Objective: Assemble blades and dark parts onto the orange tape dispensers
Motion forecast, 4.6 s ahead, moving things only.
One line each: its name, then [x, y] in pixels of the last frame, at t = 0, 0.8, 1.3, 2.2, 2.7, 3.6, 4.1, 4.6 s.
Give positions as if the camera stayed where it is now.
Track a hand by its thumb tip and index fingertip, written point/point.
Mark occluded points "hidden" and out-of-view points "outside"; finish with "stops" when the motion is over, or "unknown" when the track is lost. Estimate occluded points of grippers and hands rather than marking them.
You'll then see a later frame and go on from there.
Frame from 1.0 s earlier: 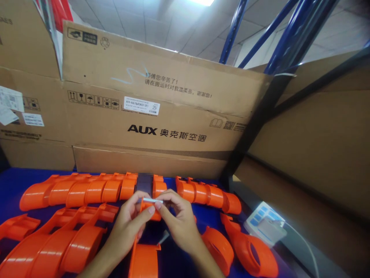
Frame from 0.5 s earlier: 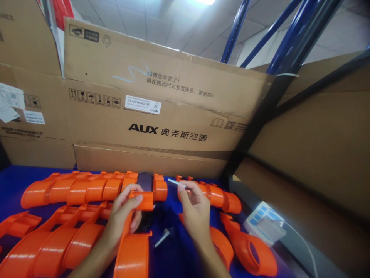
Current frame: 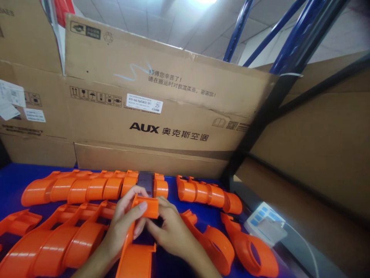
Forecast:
orange tape dispenser: [136, 243] [164, 189] [177, 186] [177, 190] stops
orange tape dispenser: [186, 190] [186, 190] [186, 190] [189, 189] [189, 190] [161, 206] [150, 236] [157, 240]
black plastic cover: hidden hidden hidden hidden hidden [145, 170] [154, 186] [154, 190]
dark blue plastic flap: hidden hidden hidden hidden hidden [148, 178] [159, 194] [160, 197]
left hand: [146, 199]/[146, 199] [123, 179]/[121, 171] [144, 189]/[144, 185] [145, 191]/[146, 188] [146, 190]/[146, 189] [143, 186]/[145, 179] [149, 193]/[149, 186] [152, 196]/[152, 185]
right hand: [146, 217]/[142, 228] [168, 199]/[172, 179] [175, 187]/[179, 177] [186, 191]/[188, 184] [185, 190]/[189, 184] [161, 225]/[173, 213] [163, 198]/[163, 203] [162, 205]/[161, 211]

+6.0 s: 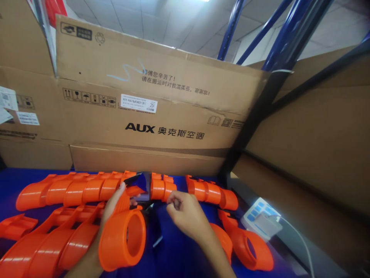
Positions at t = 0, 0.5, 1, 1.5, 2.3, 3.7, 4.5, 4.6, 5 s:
orange tape dispenser: [123, 230] [127, 234] [141, 236] [147, 242] [143, 238] [135, 239] [135, 237] [136, 238] [137, 240]
silver metal blade: hidden [141, 180] [149, 186] [149, 192] [144, 190] [143, 193] [140, 189] stops
black plastic cover: [132, 179] [138, 184] [149, 191] [149, 197] [145, 194] [144, 197] [165, 196] [163, 200] [155, 212]
dark blue plastic flap: [139, 183] [145, 190] [151, 197] [159, 205] [155, 197] hidden hidden hidden hidden
left hand: [125, 181]/[136, 189] [134, 184]/[138, 192] [147, 194]/[146, 193] [152, 201]/[153, 194] [148, 196]/[148, 194] [145, 191]/[147, 194] [141, 190]/[143, 194] stops
right hand: [173, 205]/[169, 208] [172, 212]/[169, 215] [157, 203]/[158, 187] [161, 206]/[156, 203] [159, 206]/[153, 186] [167, 198]/[159, 194] [171, 197]/[168, 193] [168, 200]/[165, 197] [165, 211]/[159, 207]

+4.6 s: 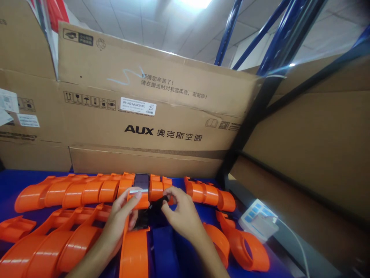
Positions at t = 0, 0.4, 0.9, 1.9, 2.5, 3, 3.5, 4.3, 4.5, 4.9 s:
orange tape dispenser: [135, 239] [135, 241] [137, 242] [127, 241] [128, 233] [128, 225] [129, 217] [185, 179] [185, 185] [181, 191]
silver metal blade: [139, 191] [140, 192] [145, 196] [158, 195] [148, 202] hidden hidden hidden hidden hidden
black plastic cover: [161, 202] [154, 214] hidden hidden hidden hidden hidden hidden hidden hidden
left hand: [141, 192]/[142, 197] [140, 192]/[142, 196] [147, 197]/[147, 192] [142, 191]/[143, 192] unknown
right hand: [167, 201]/[164, 198] [163, 213]/[158, 209] [158, 199]/[154, 196] [160, 195]/[160, 198] [158, 200]/[153, 200] [145, 224]/[133, 225] [151, 223]/[145, 204] [184, 183]/[190, 174] [184, 186]/[189, 179] [184, 187]/[187, 181]

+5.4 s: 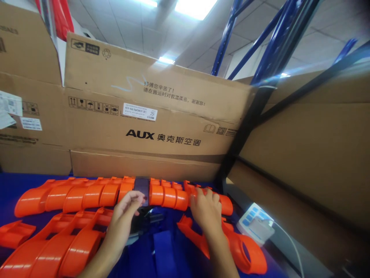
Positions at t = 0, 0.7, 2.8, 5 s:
orange tape dispenser: [193, 191] [193, 193] [141, 230] [135, 237]
left hand: [140, 195]/[143, 195] [141, 196]/[144, 195] [133, 198]/[133, 195] [138, 190]/[138, 188]
right hand: [195, 194]/[198, 188] [191, 195]/[192, 190] [161, 202]/[158, 197] [169, 227]/[165, 227]

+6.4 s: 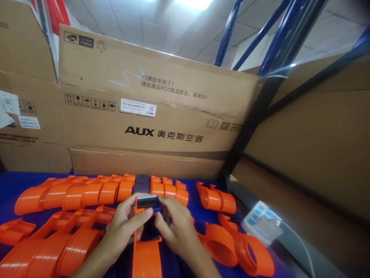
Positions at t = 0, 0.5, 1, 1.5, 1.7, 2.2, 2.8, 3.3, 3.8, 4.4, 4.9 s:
orange tape dispenser: [146, 247] [143, 244] [142, 245] [137, 248] [136, 249] [128, 245] [131, 245] [136, 250] [123, 244] [127, 248] [128, 246]
silver metal blade: [147, 196] [143, 194] [143, 195] [145, 198] [143, 197] [138, 191] [140, 193] [142, 198] [138, 190] stops
black plastic cover: [147, 202] [144, 198] [143, 199] [145, 203] [144, 202] [140, 197] [141, 199] [143, 203] [161, 195] hidden hidden
dark blue plastic flap: [156, 209] [155, 201] [154, 203] [155, 208] [154, 208] [165, 203] hidden hidden hidden hidden hidden
left hand: [152, 206]/[153, 196] [150, 201]/[149, 195] [149, 201]/[149, 196] [147, 201]/[148, 201] [144, 199]/[147, 202] [138, 192]/[141, 194] [142, 194]/[144, 195] [149, 201]/[150, 198] [134, 189]/[143, 196] [136, 194]/[142, 194] [136, 193]/[142, 194]
right hand: [158, 210]/[154, 198] [160, 211]/[152, 190] [160, 212]/[151, 192] [154, 214]/[151, 202] [155, 211]/[151, 203] [166, 203]/[164, 210] [163, 209]/[155, 204] [154, 211]/[148, 195] [166, 200]/[162, 190] [145, 219]/[141, 217] [155, 216]/[145, 216]

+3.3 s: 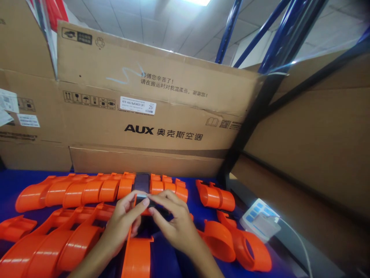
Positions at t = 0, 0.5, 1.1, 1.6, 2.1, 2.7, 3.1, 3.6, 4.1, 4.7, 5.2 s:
orange tape dispenser: [136, 246] [123, 240] [127, 244] [127, 242] [138, 246] [133, 241] [109, 238] [125, 236] [142, 205] [196, 189] [191, 190]
silver metal blade: [142, 195] [137, 187] [138, 191] [137, 189] [149, 199] [159, 194] [147, 215] hidden hidden hidden hidden
black plastic cover: [143, 200] [160, 192] hidden hidden hidden hidden hidden hidden hidden hidden hidden
left hand: [148, 198]/[149, 196] [133, 186]/[143, 193] [135, 191]/[142, 191] [136, 191]/[141, 191] [149, 202]/[148, 193] [143, 195]/[142, 194] [122, 179]/[131, 189] [125, 180]/[134, 190] [112, 180]/[121, 180] [119, 182]/[129, 183] [124, 184]/[131, 185]
right hand: [153, 207]/[147, 193] [165, 197]/[161, 187] [144, 216]/[140, 214] [155, 213]/[144, 213] [154, 200]/[151, 201] [164, 193]/[163, 194] [157, 209]/[155, 214] [156, 206]/[151, 208] [151, 219]/[152, 190] [192, 185]/[199, 179] [186, 191]/[194, 183]

